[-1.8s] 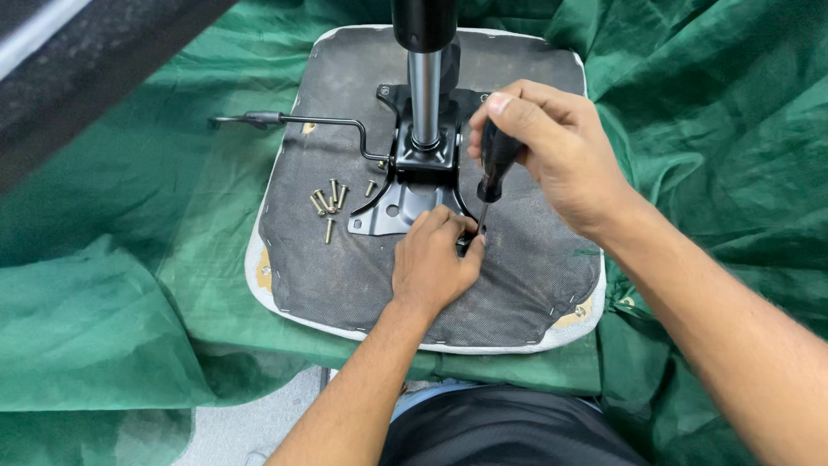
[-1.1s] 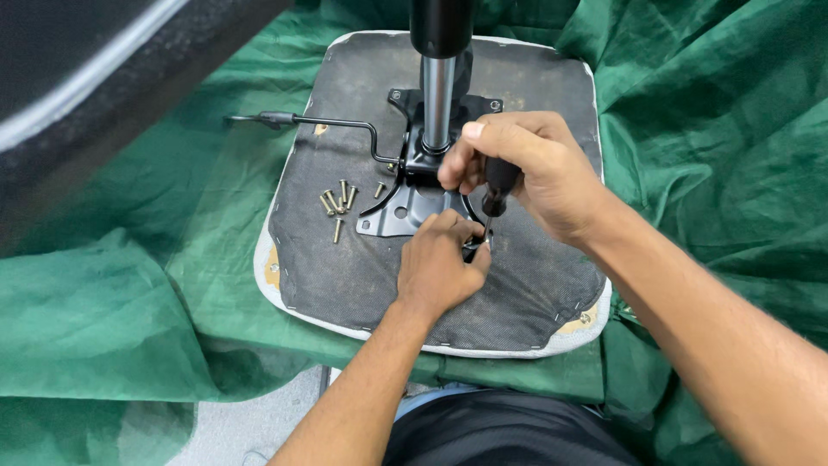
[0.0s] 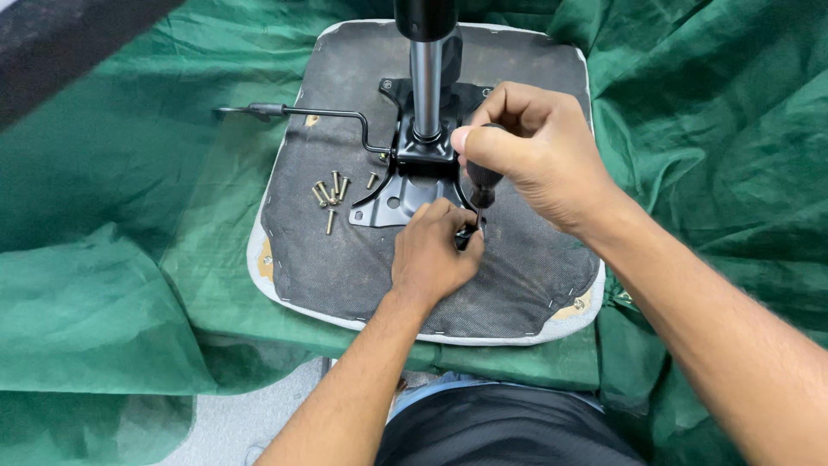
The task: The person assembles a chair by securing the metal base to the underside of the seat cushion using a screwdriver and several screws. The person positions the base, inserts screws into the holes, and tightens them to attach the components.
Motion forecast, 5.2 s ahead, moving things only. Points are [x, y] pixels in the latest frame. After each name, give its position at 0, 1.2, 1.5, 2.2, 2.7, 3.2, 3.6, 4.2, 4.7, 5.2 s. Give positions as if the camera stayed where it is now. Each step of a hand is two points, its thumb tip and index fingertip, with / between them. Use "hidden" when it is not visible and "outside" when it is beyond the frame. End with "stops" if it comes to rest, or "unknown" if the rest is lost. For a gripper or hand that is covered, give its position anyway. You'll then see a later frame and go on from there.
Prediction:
black-handled screwdriver: [484, 184] [488, 169] [486, 183] [495, 170] [485, 175] [492, 179] [488, 167] [479, 185] [488, 174] [485, 172]
right hand: [461, 138]/[473, 145] [502, 88]/[471, 122] [477, 128]/[481, 139] [506, 75]/[485, 135] [470, 113]/[485, 135] [479, 104]/[467, 145] [508, 83]/[471, 112] [459, 128]/[478, 144] [482, 83]/[457, 138] [492, 97]/[474, 132]

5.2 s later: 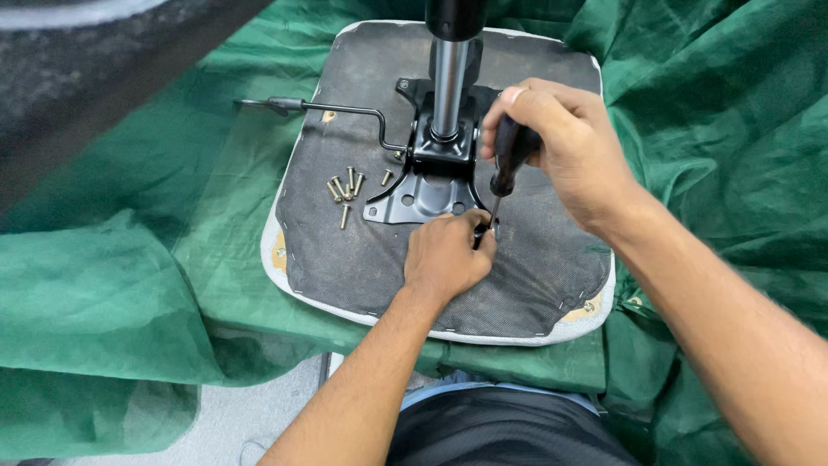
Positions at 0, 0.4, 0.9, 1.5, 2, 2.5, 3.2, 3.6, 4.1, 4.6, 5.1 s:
right hand: [516, 98]/[495, 131] [524, 100]/[504, 133] [522, 80]/[502, 148] [510, 100]/[493, 127] [517, 118]/[505, 137] [516, 103]/[479, 123] [508, 126]/[483, 126] [520, 82]/[500, 124] [499, 118]/[503, 134] [511, 100]/[501, 148] [495, 119]/[482, 136]

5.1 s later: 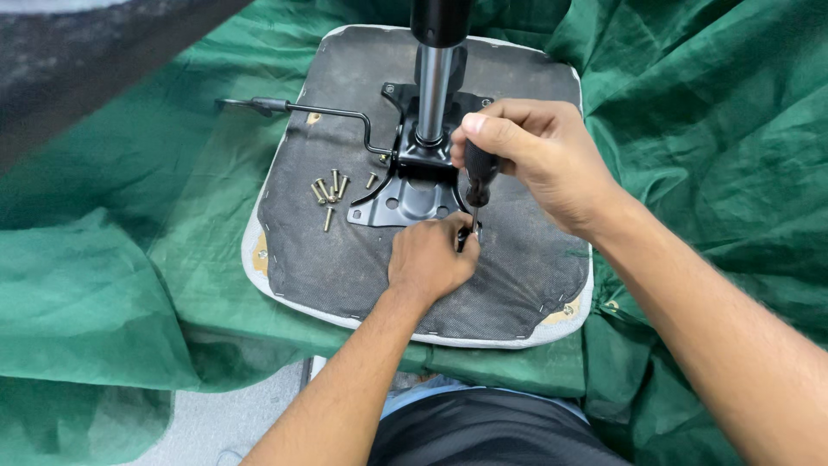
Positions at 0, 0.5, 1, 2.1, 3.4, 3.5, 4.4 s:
black-handled screwdriver: [479, 181] [492, 183] [493, 172] [499, 180] stops
right hand: [479, 128]/[466, 144] [483, 129]/[463, 141] [515, 90]/[478, 125] [481, 113]/[480, 159] [502, 98]/[491, 163] [509, 84]/[487, 151] [499, 109]/[489, 152]

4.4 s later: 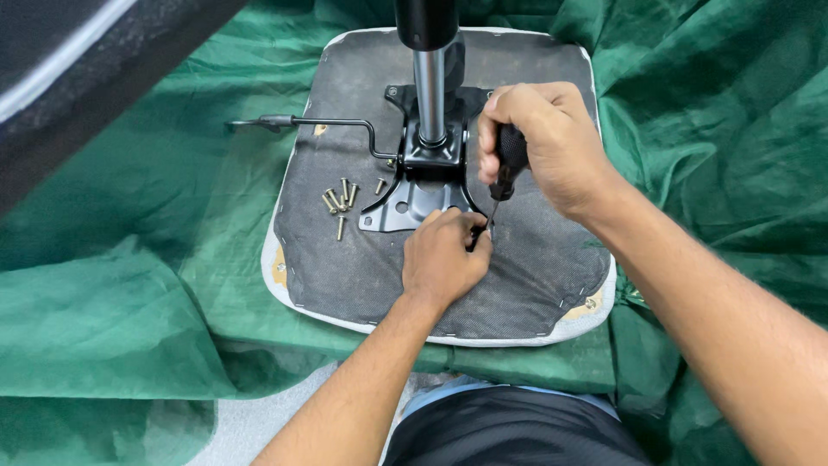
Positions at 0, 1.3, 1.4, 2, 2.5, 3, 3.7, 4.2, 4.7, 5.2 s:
black-handled screwdriver: [506, 175] [497, 187] [496, 184] [497, 169] [498, 180] [494, 173] [491, 178] [490, 180] [497, 170] [485, 182]
right hand: [499, 102]/[492, 147] [481, 140]/[452, 147] [482, 124]/[451, 143] [513, 94]/[481, 128] [493, 125]/[464, 135] [496, 84]/[479, 147] [475, 116]/[481, 137] [481, 114]/[448, 143] [518, 86]/[479, 117] [460, 132]/[478, 141]

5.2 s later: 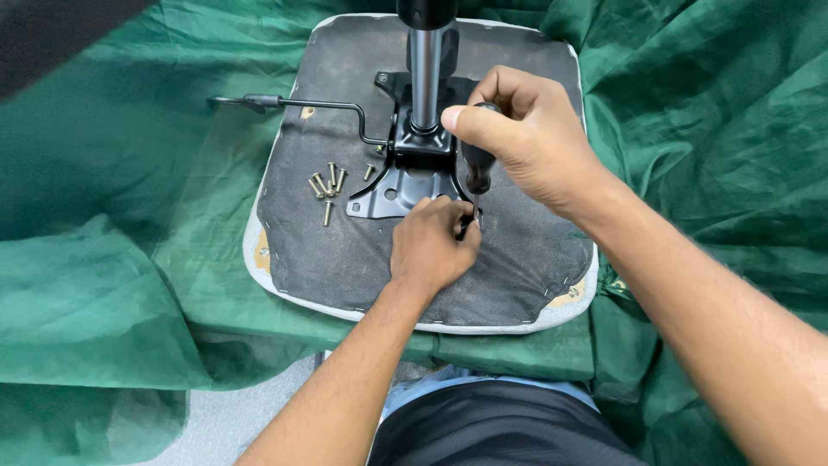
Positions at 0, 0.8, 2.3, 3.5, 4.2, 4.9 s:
black-handled screwdriver: [479, 170] [488, 157] [490, 160] [495, 155] [496, 167] [487, 162]
right hand: [456, 118]/[473, 128] [498, 72]/[472, 111] [501, 82]/[487, 111] [509, 76]/[482, 109] [491, 106]/[461, 123] [495, 103]/[480, 119]

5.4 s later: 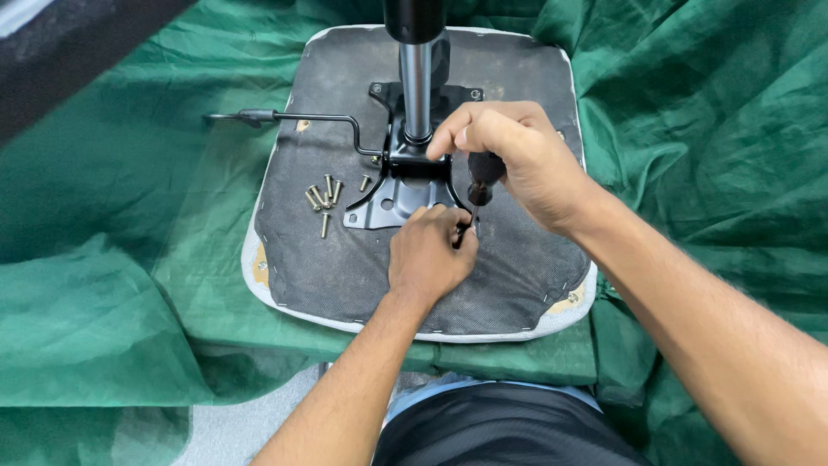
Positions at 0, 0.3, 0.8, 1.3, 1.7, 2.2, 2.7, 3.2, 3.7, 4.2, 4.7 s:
black-handled screwdriver: [481, 183] [478, 178] [468, 170] [497, 173] [490, 171] [475, 165] [499, 166] [483, 156] [486, 167] [490, 180] [485, 163]
right hand: [470, 136]/[440, 154] [455, 120]/[447, 167] [464, 105]/[439, 133] [500, 101]/[480, 117] [484, 78]/[475, 133] [477, 91]/[452, 124] [506, 86]/[493, 109] [504, 66]/[469, 105] [482, 108]/[490, 125] [470, 123]/[449, 143] [493, 86]/[467, 117]

